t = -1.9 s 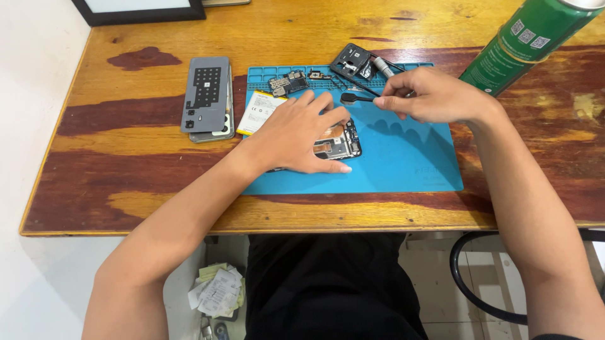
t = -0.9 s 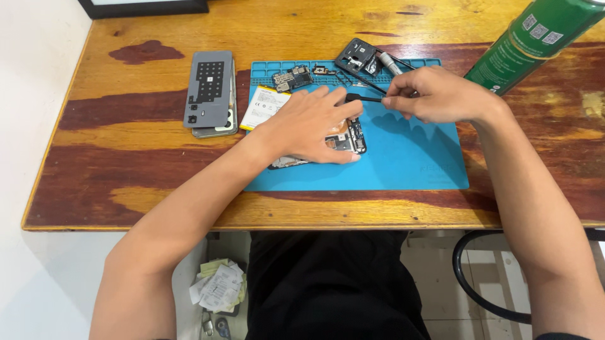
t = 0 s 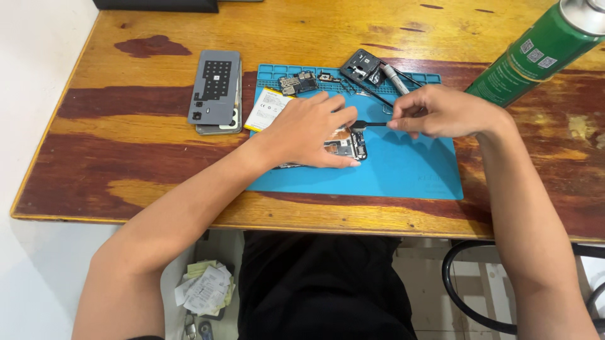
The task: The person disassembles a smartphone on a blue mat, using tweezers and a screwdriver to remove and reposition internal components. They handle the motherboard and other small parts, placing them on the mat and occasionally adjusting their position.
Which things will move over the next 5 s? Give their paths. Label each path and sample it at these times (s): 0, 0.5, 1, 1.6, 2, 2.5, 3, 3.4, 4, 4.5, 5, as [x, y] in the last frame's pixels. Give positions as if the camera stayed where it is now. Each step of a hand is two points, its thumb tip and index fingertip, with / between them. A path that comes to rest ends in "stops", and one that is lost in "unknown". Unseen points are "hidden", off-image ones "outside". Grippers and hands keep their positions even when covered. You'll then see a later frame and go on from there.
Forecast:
small black cleaning brush: [383, 125] [383, 126] [385, 122] [387, 127] [389, 131] [385, 125] [394, 96] [392, 100] [387, 104] [389, 101] [376, 141]
opened smartphone body with screen: [323, 145] [325, 144] [328, 145] [329, 144] [329, 144] [330, 143] [330, 143] [333, 143] [335, 141] [330, 142] [318, 137]
left hand: [355, 165]/[345, 126] [355, 167]/[343, 130] [354, 160]/[352, 136] [354, 161]/[350, 138] [355, 160]/[351, 137] [354, 160]/[350, 138] [355, 162]/[350, 134] [354, 159]/[357, 131] [352, 166]/[357, 134] [350, 168]/[358, 135] [343, 165]/[354, 127]
right hand: [391, 127]/[397, 136] [388, 131]/[397, 134] [389, 126]/[401, 131] [394, 131]/[402, 136] [394, 135]/[404, 139] [390, 129]/[401, 133] [401, 102]/[405, 100] [398, 103]/[401, 101] [391, 109]/[395, 106] [392, 99]/[402, 106] [375, 168]/[369, 138]

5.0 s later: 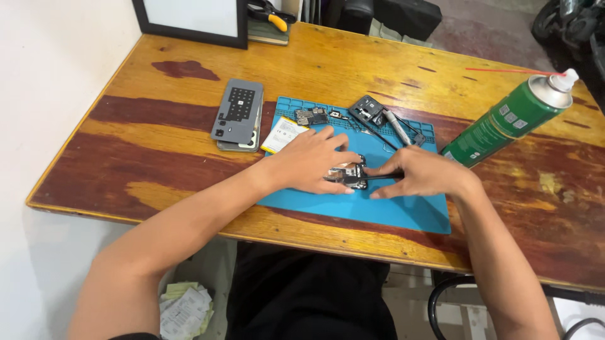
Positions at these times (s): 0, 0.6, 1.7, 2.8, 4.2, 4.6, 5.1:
small black cleaning brush: [376, 177] [377, 163] [374, 147] [374, 147] [388, 141] [398, 98] [382, 114]
opened smartphone body with screen: [325, 169] [328, 174] [348, 174] [353, 180] [358, 179] stops
phone motherboard: [311, 116] [311, 116] [311, 116] [311, 116] [333, 106] [342, 110] [344, 118]
left hand: [346, 195]/[357, 163] [323, 189]/[328, 151] [327, 189]/[330, 185] [305, 129]/[310, 117] [326, 110]/[327, 98] [336, 116]/[335, 108] [337, 120]/[337, 110]
right hand: [375, 201]/[370, 174] [374, 182]/[383, 174] [367, 196]/[366, 189] [364, 197]/[362, 145] [392, 135]/[394, 128] [410, 112]/[411, 106] [395, 126]/[395, 114]

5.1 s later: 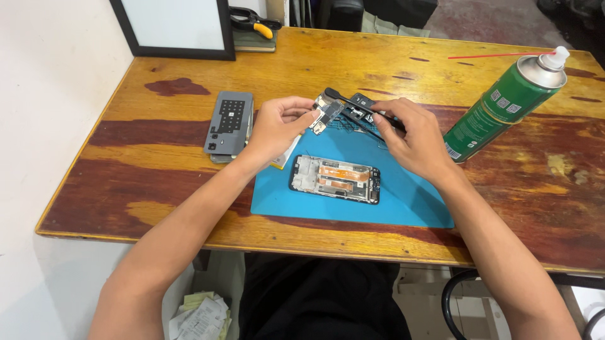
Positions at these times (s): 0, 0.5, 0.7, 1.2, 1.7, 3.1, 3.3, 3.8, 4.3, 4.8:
small black cleaning brush: [362, 107] [372, 110] [371, 110] [354, 117] [366, 107] [336, 162] [336, 140] [348, 122] [351, 133] [330, 138]
phone motherboard: [325, 112] [352, 147] [351, 147] [330, 120] [331, 120] [298, 97] [301, 99] [322, 118] [323, 128] [325, 148]
left hand: [317, 115]/[318, 105] [342, 147]/[347, 136] [344, 148]/[348, 135] [323, 121]/[327, 111] [324, 122]/[325, 112] [301, 102]/[296, 93] [304, 105]/[298, 95] [322, 127]/[319, 93] [320, 138]/[326, 107] [313, 149]/[323, 146]
right hand: [375, 119]/[376, 106] [362, 132]/[363, 139] [365, 129]/[361, 137] [368, 117]/[383, 127] [378, 109]/[398, 112] [343, 157]/[362, 155] [354, 132]/[373, 134] [381, 108]/[369, 130] [363, 138]/[360, 129] [338, 165]/[342, 122]

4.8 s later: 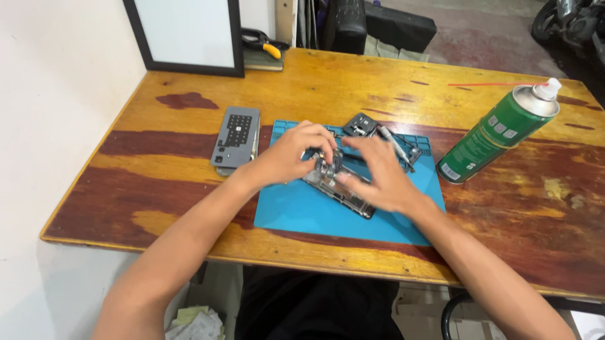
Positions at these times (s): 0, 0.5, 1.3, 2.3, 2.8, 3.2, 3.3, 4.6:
phone motherboard: [328, 162] [340, 157] [313, 157] [311, 161] [312, 160] [311, 161] [311, 161] [316, 165]
left hand: [316, 163]/[327, 161] [325, 152]/[334, 124] [312, 154]/[309, 144] [306, 160]/[305, 147] [311, 160]/[307, 146] [309, 160]/[304, 146] [308, 161]/[303, 147] [316, 172]/[306, 152]
right hand: [340, 179]/[346, 138] [334, 175]/[352, 137] [327, 215]/[322, 171] [331, 207]/[327, 176] [332, 207]/[328, 177] [333, 206]/[331, 166] [333, 206]/[331, 166] [330, 207]/[334, 156]

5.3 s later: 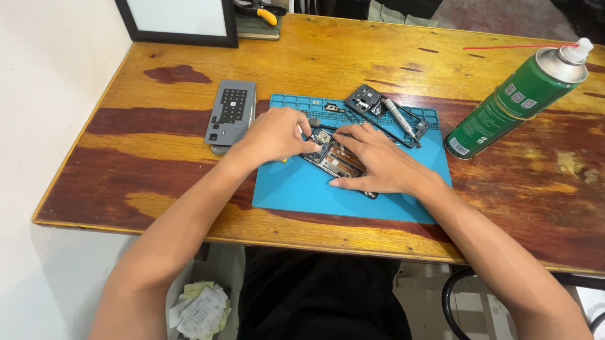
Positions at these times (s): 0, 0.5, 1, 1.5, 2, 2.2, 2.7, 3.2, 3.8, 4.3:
opened smartphone body with screen: [341, 163] [342, 163] [342, 163] [345, 159] [349, 140] [350, 140] [351, 140] [348, 140] [352, 136] [351, 129]
phone motherboard: [319, 144] [317, 144] [318, 144] [320, 148] [325, 128] [325, 129] [326, 129] [325, 129] [330, 123] [332, 114]
left hand: [317, 152]/[304, 139] [318, 155]/[320, 135] [320, 154]/[313, 126] [315, 130]/[313, 128] [320, 121]/[324, 119] [320, 121]/[320, 116] [322, 122]/[325, 123] [328, 121]/[322, 127] [325, 127]/[331, 115] [324, 133]/[329, 100]
right hand: [333, 188]/[337, 135] [333, 188]/[337, 135] [334, 187]/[336, 139] [344, 182]/[337, 144] [348, 168]/[344, 122] [346, 168]/[343, 120] [347, 167]/[344, 117] [346, 168]/[341, 117] [348, 161]/[344, 114] [349, 155]/[342, 134]

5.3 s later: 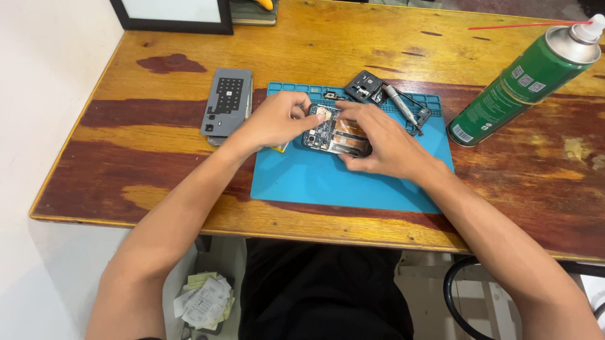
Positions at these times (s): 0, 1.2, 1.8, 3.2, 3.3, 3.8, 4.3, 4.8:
opened smartphone body with screen: [346, 135] [344, 133] [349, 124] [369, 122] [366, 128] [366, 134] stops
phone motherboard: [320, 127] [319, 124] [330, 109] hidden hidden hidden hidden hidden
left hand: [323, 118]/[308, 125] [328, 112]/[317, 123] [327, 115]/[329, 106] [314, 80]/[323, 90] [312, 81]/[321, 90] [330, 102]/[340, 97] stops
right hand: [345, 160]/[342, 118] [343, 160]/[340, 115] [346, 149]/[346, 104] [384, 121]/[350, 91] [377, 134]/[347, 102] [377, 130]/[340, 101] stops

